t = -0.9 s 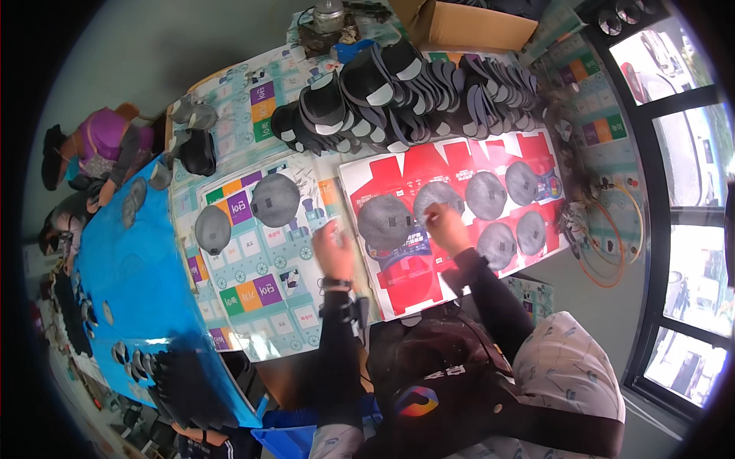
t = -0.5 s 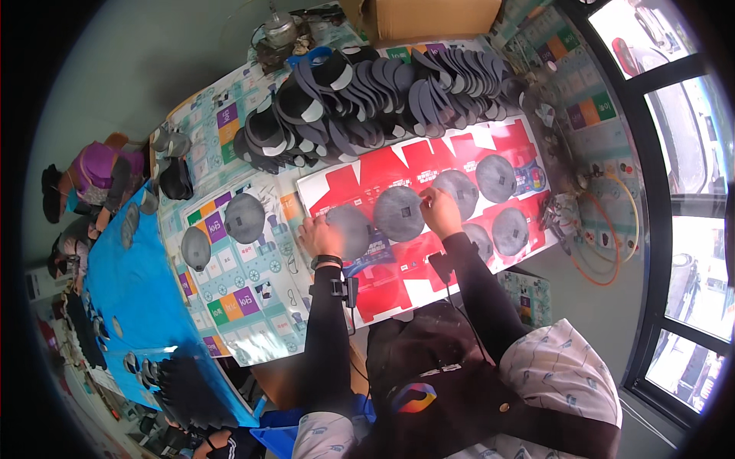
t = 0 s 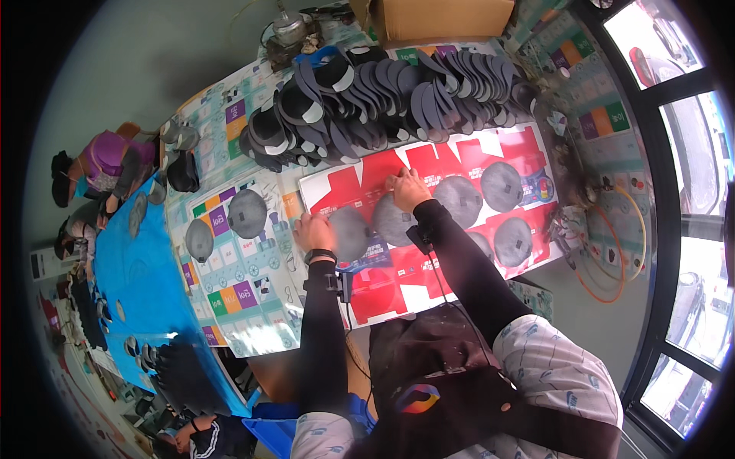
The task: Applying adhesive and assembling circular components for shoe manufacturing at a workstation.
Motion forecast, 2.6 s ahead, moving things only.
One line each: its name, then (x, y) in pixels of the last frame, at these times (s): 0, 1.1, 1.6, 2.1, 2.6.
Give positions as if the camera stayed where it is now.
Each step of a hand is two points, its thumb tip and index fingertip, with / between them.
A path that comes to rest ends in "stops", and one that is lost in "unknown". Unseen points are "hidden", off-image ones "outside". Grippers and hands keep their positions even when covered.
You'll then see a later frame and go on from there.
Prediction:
gray circular fabric piece: (346, 234) (220, 282) (219, 281) (211, 293) (207, 305)
gray circular fabric piece: (395, 218) (270, 276) (261, 256) (251, 268) (251, 268)
left hand: (324, 221)/(323, 222) (215, 296)/(213, 296) (212, 293)/(211, 291) (209, 303)/(203, 301) (257, 294)/(254, 290)
right hand: (396, 191)/(392, 185) (277, 264)/(280, 261) (287, 246)/(287, 241) (274, 269)/(271, 254) (521, 265)/(520, 261)

